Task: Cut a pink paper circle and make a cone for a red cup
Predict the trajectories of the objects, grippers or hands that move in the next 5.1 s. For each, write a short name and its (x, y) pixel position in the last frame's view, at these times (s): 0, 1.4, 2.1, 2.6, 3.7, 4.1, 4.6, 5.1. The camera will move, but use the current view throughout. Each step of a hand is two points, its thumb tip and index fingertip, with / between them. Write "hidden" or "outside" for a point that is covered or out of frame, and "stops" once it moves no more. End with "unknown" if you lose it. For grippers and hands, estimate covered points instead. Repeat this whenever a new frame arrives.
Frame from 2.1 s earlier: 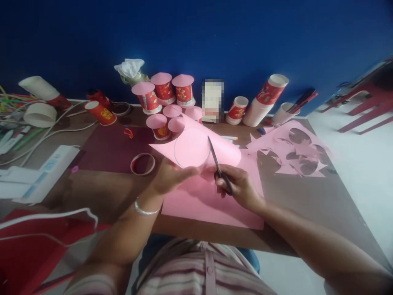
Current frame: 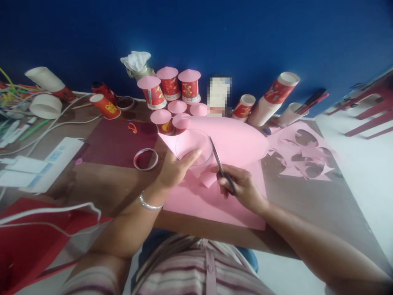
large pink paper sheet: (226, 143) (221, 142) (220, 136) (220, 134) (220, 142) (220, 140) (221, 140) (224, 144)
left hand: (205, 150)/(200, 150) (201, 151)/(196, 134) (198, 152)/(192, 130) (199, 152)/(194, 132) (200, 153)/(196, 132) (200, 153)/(198, 133) (200, 153)/(199, 135) (199, 154)/(191, 129)

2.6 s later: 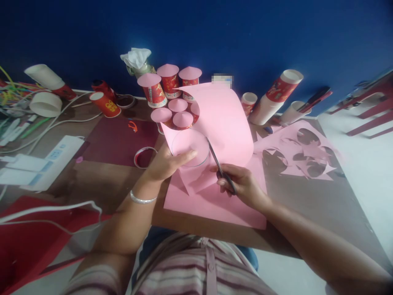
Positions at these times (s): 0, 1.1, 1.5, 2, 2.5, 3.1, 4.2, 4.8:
large pink paper sheet: (221, 133) (221, 140) (221, 139) (222, 139) (226, 142) (225, 142) (219, 148) (218, 150)
left hand: (200, 151)/(195, 130) (201, 152)/(197, 131) (201, 152)/(198, 131) (201, 152)/(200, 133) (200, 152)/(192, 127) (200, 153)/(193, 130) (201, 150)/(198, 142) (202, 152)/(198, 139)

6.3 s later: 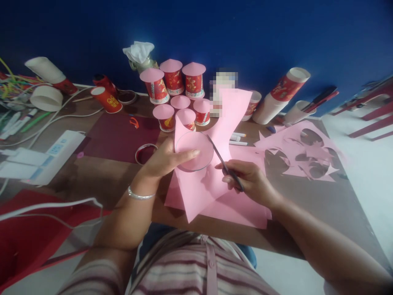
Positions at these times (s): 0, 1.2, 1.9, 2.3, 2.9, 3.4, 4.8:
black-handled scissors: (225, 166) (223, 168) (222, 169) (222, 170) (221, 171) (221, 171) (232, 157)
large pink paper sheet: (218, 156) (209, 174) (207, 178) (207, 179) (206, 181) (206, 183) (209, 184)
pink paper circle: (195, 152) (192, 153) (191, 155) (189, 157) (190, 158) stops
left hand: (204, 151)/(203, 140) (203, 146)/(199, 138) (200, 149)/(198, 138) (198, 151)/(198, 141) (199, 152)/(199, 138) (198, 151)/(200, 136) (199, 152)/(194, 152)
right hand: (219, 178)/(213, 169) (218, 181)/(213, 172) (217, 182)/(212, 172) (216, 183)/(212, 174) (215, 183)/(211, 173) (216, 183)/(211, 174) (224, 164)/(223, 158)

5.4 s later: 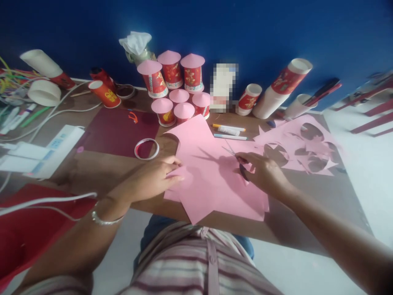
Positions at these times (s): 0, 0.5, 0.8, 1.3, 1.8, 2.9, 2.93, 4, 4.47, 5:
black-handled scissors: (239, 161) (230, 164) (230, 163) (232, 165) (238, 165) (237, 138) (237, 138) (229, 147) (226, 150) (226, 150)
pink paper circle: (179, 178) (189, 198) (191, 205) (192, 223) (210, 237) (217, 146) (218, 146) (207, 137) (208, 138) (208, 140)
left hand: (185, 174)/(184, 169) (190, 194)/(180, 202) (189, 206)/(185, 214) (184, 230)/(184, 229) (205, 236)/(219, 231) (227, 144)/(225, 127) (227, 145)/(225, 127) (212, 131)/(210, 135) (216, 132)/(214, 135) (215, 135)/(213, 136)
right hand: (238, 165)/(235, 157) (237, 167)/(229, 161) (238, 169)/(229, 161) (235, 170)/(227, 163) (239, 170)/(232, 159) (226, 143)/(226, 139) (226, 143)/(226, 139) (223, 153)/(222, 149) (218, 158)/(221, 158) (218, 157)/(222, 159)

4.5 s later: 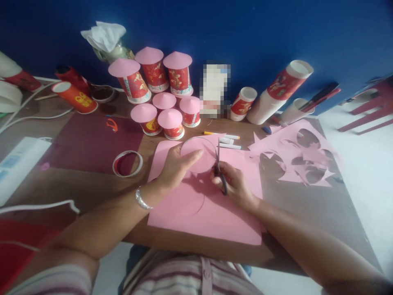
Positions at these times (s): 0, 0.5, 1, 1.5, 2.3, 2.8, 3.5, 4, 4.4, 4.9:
left hand: (206, 149)/(204, 149) (206, 151)/(204, 150) (206, 151)/(204, 150) (207, 151)/(205, 150) (206, 152)/(205, 149) (206, 152)/(204, 148) (207, 150)/(202, 152) (202, 149)/(201, 143) (202, 148)/(199, 143) (201, 146)/(198, 140)

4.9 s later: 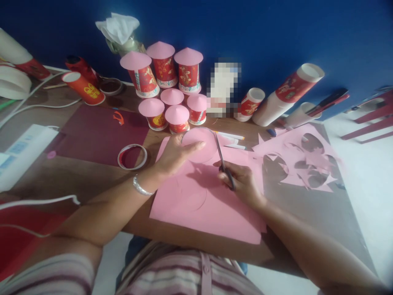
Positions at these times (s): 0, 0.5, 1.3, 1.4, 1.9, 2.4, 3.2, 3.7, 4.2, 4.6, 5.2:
left hand: (208, 143)/(204, 137) (206, 142)/(203, 136) (203, 137)/(199, 133) (203, 137)/(199, 133) (207, 141)/(204, 137) (204, 139)/(201, 133) (205, 140)/(202, 133) (203, 136)/(201, 133) (206, 138)/(203, 135) (204, 136)/(201, 132) (206, 139)/(201, 136)

